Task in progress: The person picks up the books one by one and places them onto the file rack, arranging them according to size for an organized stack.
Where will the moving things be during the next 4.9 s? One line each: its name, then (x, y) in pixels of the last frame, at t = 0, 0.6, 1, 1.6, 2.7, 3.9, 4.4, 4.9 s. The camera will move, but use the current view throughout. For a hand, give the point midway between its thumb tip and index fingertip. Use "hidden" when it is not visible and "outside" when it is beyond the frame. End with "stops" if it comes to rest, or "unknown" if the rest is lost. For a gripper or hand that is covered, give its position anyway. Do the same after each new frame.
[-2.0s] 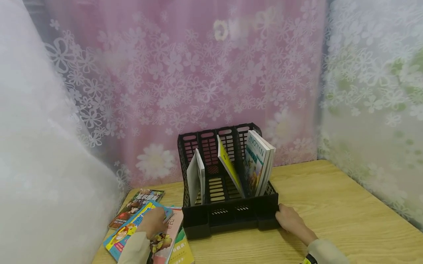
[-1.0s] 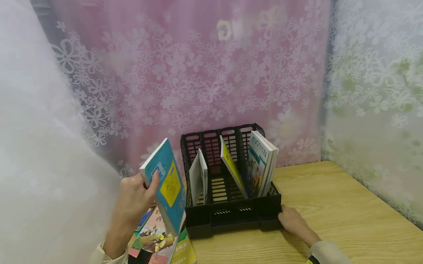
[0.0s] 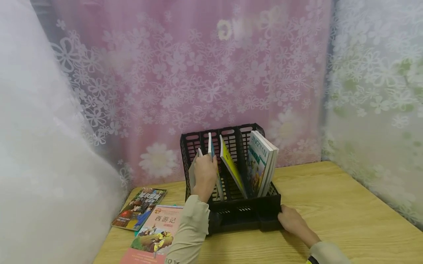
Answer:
blue book with yellow panel: (214, 163) (220, 159) (221, 158) (219, 161) (217, 172) stops
pink book: (155, 236) (155, 236) (155, 236) (155, 236) (155, 236) hidden (162, 221) (162, 194)
left hand: (219, 161) (227, 169) (226, 167) (228, 170) (199, 213) unknown

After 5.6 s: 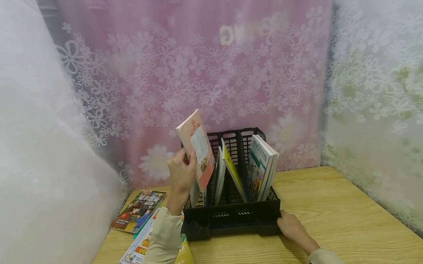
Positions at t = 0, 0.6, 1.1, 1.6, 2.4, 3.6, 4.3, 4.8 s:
pink book: (198, 150) (212, 145) (215, 155) (217, 160) (218, 170) (219, 168) (218, 176) (218, 176)
pale blue book with red and yellow title: (141, 243) (141, 243) (141, 243) (141, 243) (141, 243) (141, 243) (141, 243) (149, 239)
left hand: (199, 152) (219, 157) (222, 162) (224, 171) (224, 179) (225, 177) (176, 209) (177, 235)

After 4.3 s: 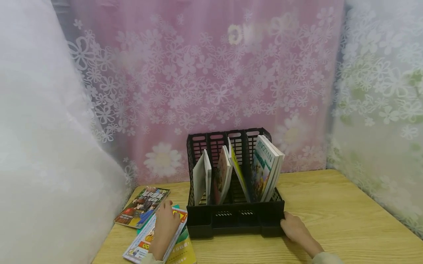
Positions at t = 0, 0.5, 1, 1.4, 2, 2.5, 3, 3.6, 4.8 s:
pale blue book with red and yellow title: (153, 235) (157, 234) (155, 238) (151, 231) (159, 213) (162, 198) (173, 178) (204, 166) (222, 161)
left hand: (180, 207) (180, 233) (177, 237) (171, 226) (167, 216) (168, 200) (179, 186) (206, 170) (224, 164)

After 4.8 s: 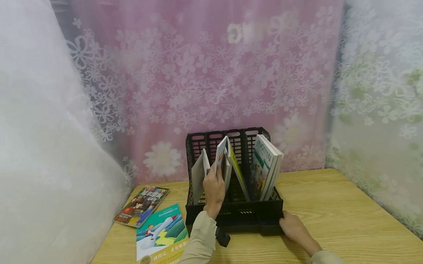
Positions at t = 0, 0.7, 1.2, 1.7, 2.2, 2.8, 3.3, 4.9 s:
pale blue book with red and yellow title: (221, 160) (220, 160) (220, 165) (221, 169) (222, 170) (222, 171) (220, 175) (220, 175)
teal and yellow book: (162, 235) (162, 235) (162, 235) (162, 235) (162, 235) (162, 235) (162, 235) (155, 222)
left hand: (223, 164) (225, 162) (222, 166) (225, 171) (228, 175) (225, 178) (182, 207) (166, 213)

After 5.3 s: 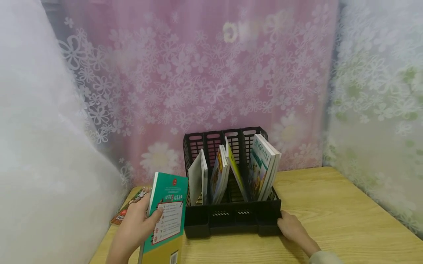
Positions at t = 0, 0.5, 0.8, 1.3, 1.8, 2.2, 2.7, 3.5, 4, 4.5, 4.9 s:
teal and yellow book: (165, 221) (206, 204) (213, 198) (222, 187) (233, 166) (229, 159) (231, 148) (236, 147) (245, 148) (242, 151) (236, 153)
left hand: (168, 201) (210, 176) (217, 171) (227, 165) (230, 143) (230, 141) (234, 148) (241, 145) (251, 149) (247, 151) (242, 151)

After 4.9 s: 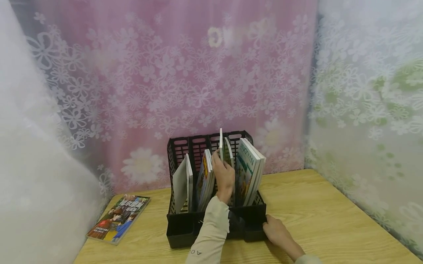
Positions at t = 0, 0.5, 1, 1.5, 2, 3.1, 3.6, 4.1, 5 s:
teal and yellow book: (222, 158) (229, 164) (225, 163) (223, 149) (226, 161) (227, 165) (228, 166) (226, 172) (226, 172)
left hand: (228, 155) (233, 158) (230, 158) (228, 149) (230, 160) (230, 169) (232, 174) (226, 178) (134, 211)

